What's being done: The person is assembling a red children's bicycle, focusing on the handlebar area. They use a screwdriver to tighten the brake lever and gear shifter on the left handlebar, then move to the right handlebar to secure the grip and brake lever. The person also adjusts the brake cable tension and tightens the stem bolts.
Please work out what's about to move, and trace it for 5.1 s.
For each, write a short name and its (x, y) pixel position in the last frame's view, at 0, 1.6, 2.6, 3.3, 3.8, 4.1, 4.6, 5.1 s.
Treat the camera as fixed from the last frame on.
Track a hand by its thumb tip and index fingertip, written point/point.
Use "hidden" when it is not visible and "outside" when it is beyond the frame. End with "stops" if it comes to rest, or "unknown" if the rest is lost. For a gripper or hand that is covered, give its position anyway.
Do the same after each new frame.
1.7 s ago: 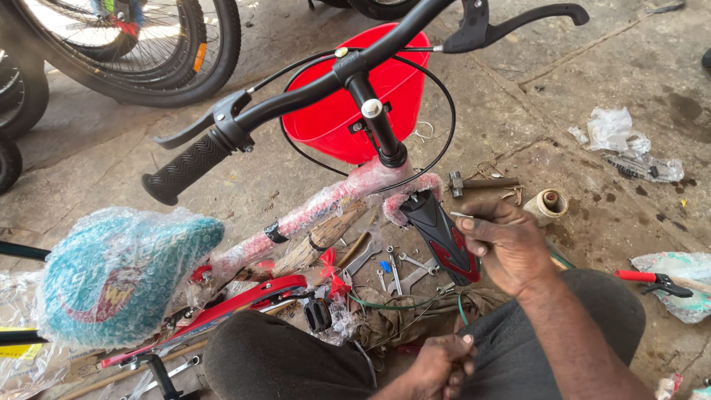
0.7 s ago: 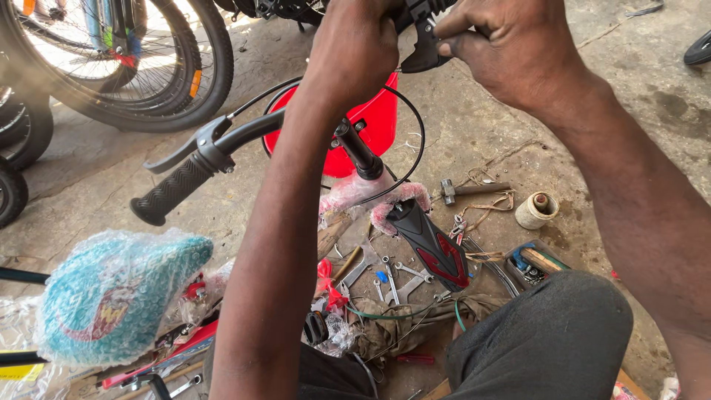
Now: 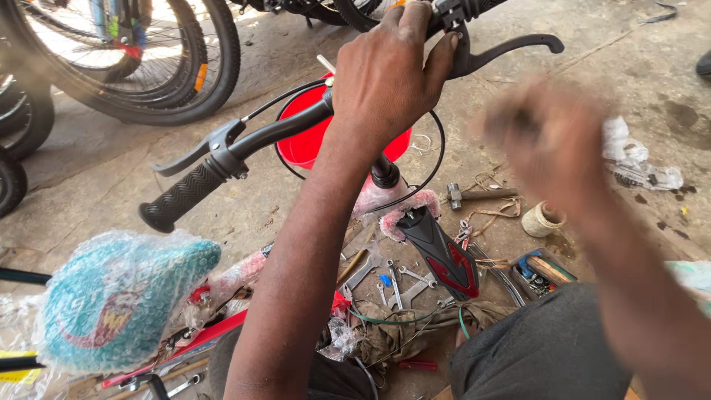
thin metal rod: (327, 64) (346, 62) stops
left hand: (447, 37)/(420, 17) (454, 30)/(417, 24) (457, 35)/(421, 27) (462, 33)/(422, 39) (461, 31)/(422, 44) (465, 30)/(423, 39) (462, 30)/(419, 40) (461, 30)/(420, 46)
right hand: (475, 137)/(477, 132) outside outside outside (455, 3)/outside (452, 5)/(452, 0) (447, 12)/(449, 5) (451, 16)/(454, 8)

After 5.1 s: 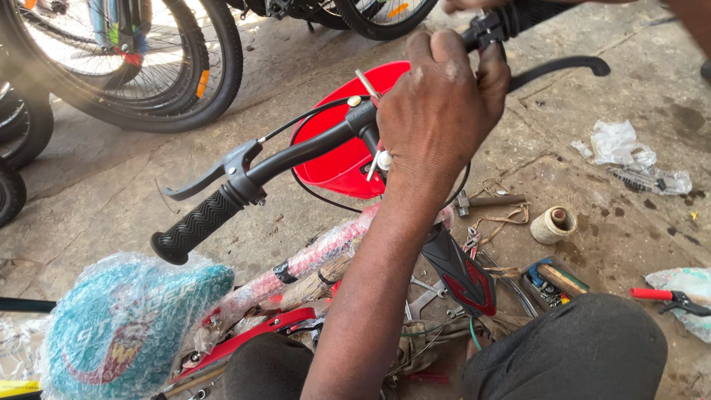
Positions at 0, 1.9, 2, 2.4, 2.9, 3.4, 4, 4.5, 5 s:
red screwdriver: (428, 379) hidden hidden hidden (625, 234) (547, 172) (540, 163) (536, 165) (546, 168)
left hand: (494, 47)/(448, 62) (348, 302)/(330, 284) (343, 323)/(328, 306) (446, 325)/(432, 315) unknown
right hand: (478, 30)/(479, 21) (418, 375)/(420, 364) (414, 367)/(415, 358) (412, 376)/(398, 362) (580, 284)/(613, 250) (536, 215)/(543, 191) (536, 213)/(545, 189) (527, 215)/(539, 190) (526, 212)/(542, 187)

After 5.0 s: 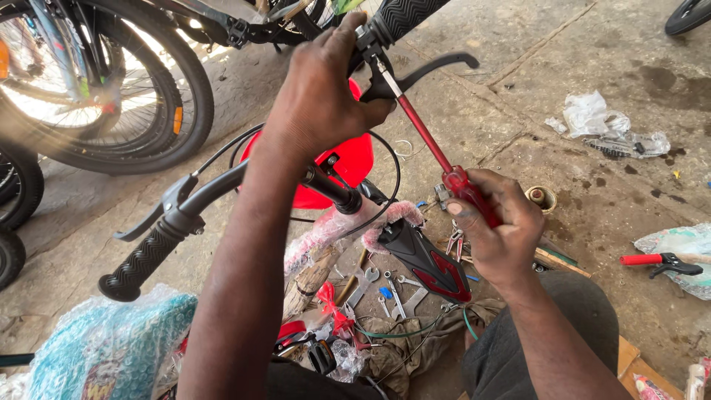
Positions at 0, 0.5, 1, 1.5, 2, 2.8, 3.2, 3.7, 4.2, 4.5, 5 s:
red screwdriver: (442, 162) (435, 161) (442, 153) (437, 164) (435, 159) (434, 162) (429, 159) stops
left hand: (381, 103)/(357, 9) (390, 105)/outside (390, 103)/(363, 18) (387, 102)/(365, 24) (368, 89)/(358, 30) (350, 83)/(359, 31) (346, 76)/(358, 31) (371, 75)/(359, 26) (377, 76)/(358, 26) (375, 76)/(356, 25) (372, 76)/(349, 30)
right hand: (455, 202)/(468, 176) (453, 202)/(456, 182) (464, 186)/(467, 173) (457, 196)/(448, 184) (459, 195)/(463, 176) (458, 189)/(446, 184) (459, 190)/(454, 181) (448, 201)/(459, 173) (457, 193)/(440, 179) (448, 190)/(450, 174) (458, 190)/(438, 178)

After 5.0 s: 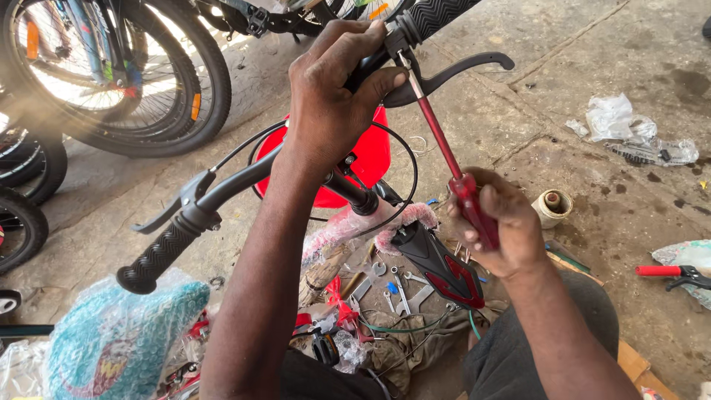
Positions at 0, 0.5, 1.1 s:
red screwdriver: (450, 161) (448, 161) (523, 136)
left hand: (401, 75)/(380, 26) (411, 81)/(382, 25) (415, 98)/(383, 39)
right hand: (480, 197)/(460, 182) (485, 197)/(468, 173) (537, 177)/(537, 161)

